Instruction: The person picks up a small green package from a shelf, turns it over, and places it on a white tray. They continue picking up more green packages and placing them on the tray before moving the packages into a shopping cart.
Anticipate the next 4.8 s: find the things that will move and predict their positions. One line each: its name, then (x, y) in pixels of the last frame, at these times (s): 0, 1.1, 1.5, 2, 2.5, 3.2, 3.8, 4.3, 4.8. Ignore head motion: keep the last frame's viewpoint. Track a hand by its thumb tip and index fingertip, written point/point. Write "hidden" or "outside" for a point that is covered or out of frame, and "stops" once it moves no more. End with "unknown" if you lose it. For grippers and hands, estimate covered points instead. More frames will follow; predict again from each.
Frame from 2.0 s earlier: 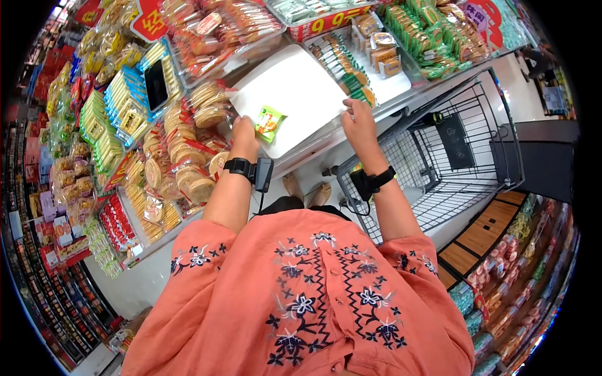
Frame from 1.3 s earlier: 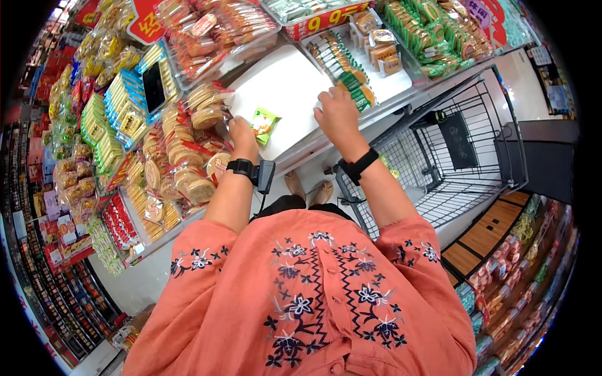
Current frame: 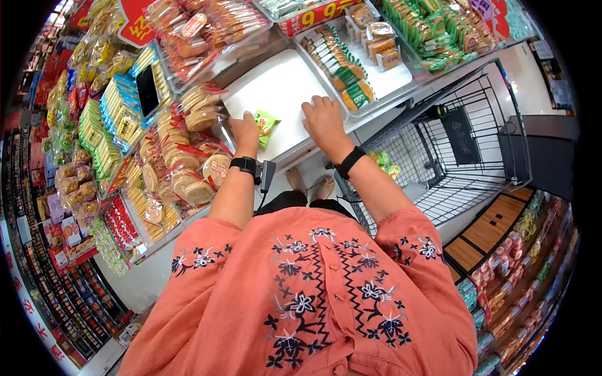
small green snack packet: (265, 127) (265, 127) (265, 127) (265, 127) (270, 121) (274, 118) (279, 100) (271, 101) (271, 101)
left hand: (247, 112)/(230, 118) (251, 111)/(228, 118) (253, 112)/(227, 118) (254, 112)/(231, 118) (280, 128)/(257, 110) (274, 129)/(262, 111) (276, 108)/(270, 91) (282, 122)/(275, 114) (314, 155)/(310, 151)
right hand: (309, 117)/(308, 113) (303, 112)/(299, 106) (302, 114)/(293, 104) (300, 115)/(294, 105) (299, 115)/(295, 105) (302, 114)/(296, 107) (303, 114)/(302, 108) (299, 117)/(303, 113) (371, 166)/(371, 164)

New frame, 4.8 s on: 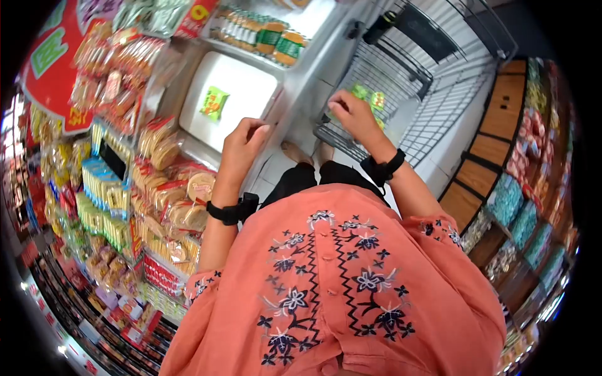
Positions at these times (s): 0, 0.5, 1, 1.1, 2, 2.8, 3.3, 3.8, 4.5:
small green snack packet: hidden hidden hidden hidden (370, 82) (218, 134) (189, 165) (190, 149) (206, 121)
left hand: (266, 129)/(263, 128) (283, 119)/(282, 116) (323, 142)/(319, 138) (322, 144)/(317, 141) (321, 130)/(319, 127) (212, 138)/(215, 117) (182, 157)/(186, 142) (181, 142)/(188, 129) (196, 119)/(203, 107)
right hand: (332, 107)/(333, 105) (385, 92)/(382, 90) (358, 94)/(362, 93) (356, 96)/(361, 94) (375, 87)/(373, 86) (236, 134)/(237, 113) (212, 150)/(218, 144) (209, 134)/(213, 121) (222, 108)/(227, 106)

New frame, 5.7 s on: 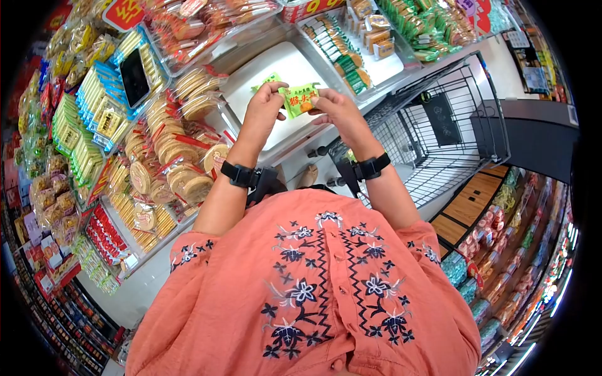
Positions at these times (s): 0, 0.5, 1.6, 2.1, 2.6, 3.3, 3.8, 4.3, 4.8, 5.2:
small green snack packet: hidden hidden hidden hidden hidden hidden hidden hidden (395, 149) (367, 132)
left hand: (282, 95)/(288, 88) (273, 89)/(261, 77) (265, 91)/(265, 81) (271, 97)/(263, 79) (338, 140)/(334, 135) (363, 165)/(358, 161) (359, 167)/(355, 164) (360, 155)/(356, 153) (385, 131)/(380, 131) (353, 116)/(353, 117)
right hand: (315, 97)/(309, 95) (303, 96)/(305, 93) (306, 103)/(309, 97) (307, 100)/(312, 93) (399, 96)/(393, 94) (373, 155)/(372, 153) (365, 154)/(363, 151) (386, 147)/(388, 149) (411, 149)/(410, 150) (387, 129)/(379, 132)

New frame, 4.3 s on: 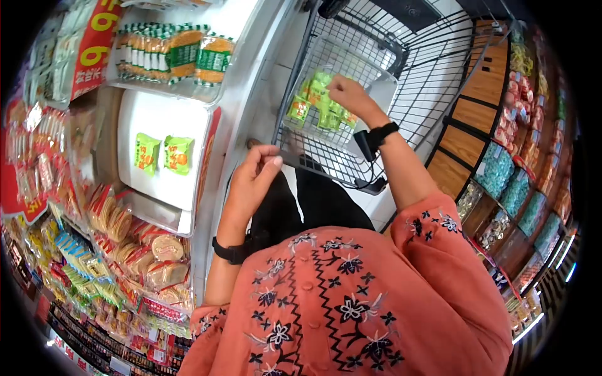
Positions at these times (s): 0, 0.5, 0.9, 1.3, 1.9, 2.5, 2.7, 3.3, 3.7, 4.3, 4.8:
small green snack packet: (147, 153) (147, 153) (147, 153) (147, 153) (147, 153) (147, 153) (147, 153) (153, 140) (150, 119) stops
small green snack packet: (178, 154) (178, 154) (178, 154) (178, 154) (178, 154) (178, 154) (178, 154) (178, 154) (178, 154) (177, 152) (179, 128)
small green snack packet: hidden (278, 167) (208, 189) (182, 200) (125, 131) (138, 103) (130, 112) stops
left hand: (275, 161)/(274, 153) (239, 168)/(251, 147) (174, 200)/(184, 184) (149, 215)/(158, 205) (111, 151)/(117, 147) (124, 120)/(127, 118) (122, 134)/(114, 130) (155, 157)/(136, 150) (148, 134)/(133, 133) (178, 173)/(158, 166) (179, 149)/(156, 147)
right hand: (329, 93)/(334, 92) (314, 155)/(312, 159) (220, 189)/(225, 185) (182, 200)/(188, 193) (158, 179)/(155, 169) (175, 182)/(176, 180) (179, 181)/(178, 178) (179, 181)/(181, 180) (181, 180)/(181, 178) (181, 197)/(184, 191) (185, 203)/(196, 196)

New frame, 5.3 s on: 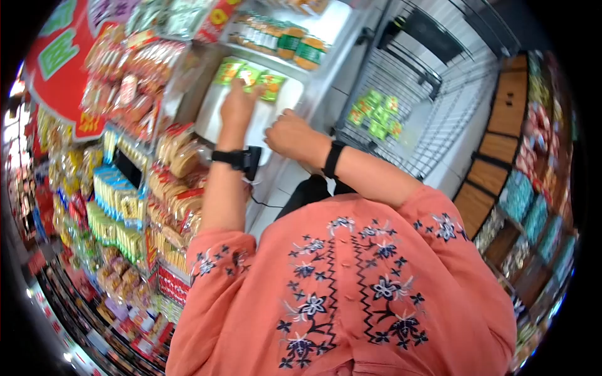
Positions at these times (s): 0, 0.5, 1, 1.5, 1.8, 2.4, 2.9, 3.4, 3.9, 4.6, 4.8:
small green snack packet: hidden hidden hidden hidden hidden (361, 76) (295, 117) (261, 113) (214, 99) stops
left hand: (258, 88)/(241, 85) (326, 116)/(324, 116) (350, 122)/(345, 125) (348, 123)/(343, 126) (351, 123)/(346, 126) (318, 95)/(319, 97) (286, 119)/(287, 113) (252, 121)/(254, 114) (211, 101)/(214, 102) (213, 97)/(216, 100) (217, 103)/(217, 107)
right hand: (268, 142)/(277, 141) (375, 76)/(371, 75) (361, 111)/(365, 116) (353, 118)/(353, 119) (363, 106)/(364, 111) (374, 76)/(364, 73) (306, 98)/(300, 99) (274, 111)/(276, 107) (257, 128)/(255, 120) (263, 137)/(269, 130) (264, 137)/(269, 131)

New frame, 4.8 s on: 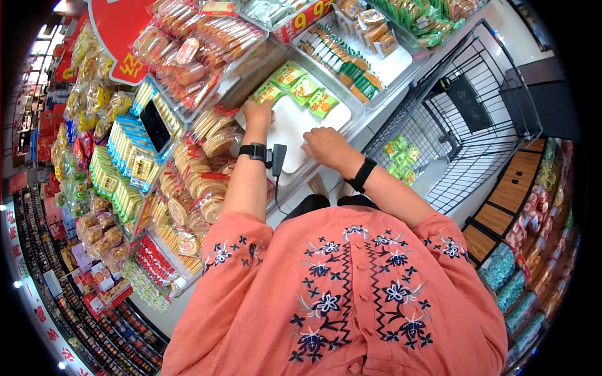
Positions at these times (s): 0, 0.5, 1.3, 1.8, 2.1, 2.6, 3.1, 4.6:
small green snack packet: hidden hidden hidden hidden hidden hidden (424, 136) (296, 114)
left hand: (269, 100)/(267, 103) (276, 106)/(268, 98) (366, 141)/(363, 133) (386, 166)/(382, 163) (390, 170)/(385, 168) (388, 170)/(383, 168) (397, 149)/(393, 147) (281, 108)/(276, 110)
right hand: (305, 148)/(311, 144) (306, 148)/(312, 144) (389, 127)/(384, 126) (415, 153)/(415, 148) (402, 158)/(405, 153) (400, 160)/(402, 157) (431, 132)/(428, 138) (329, 119)/(324, 113)

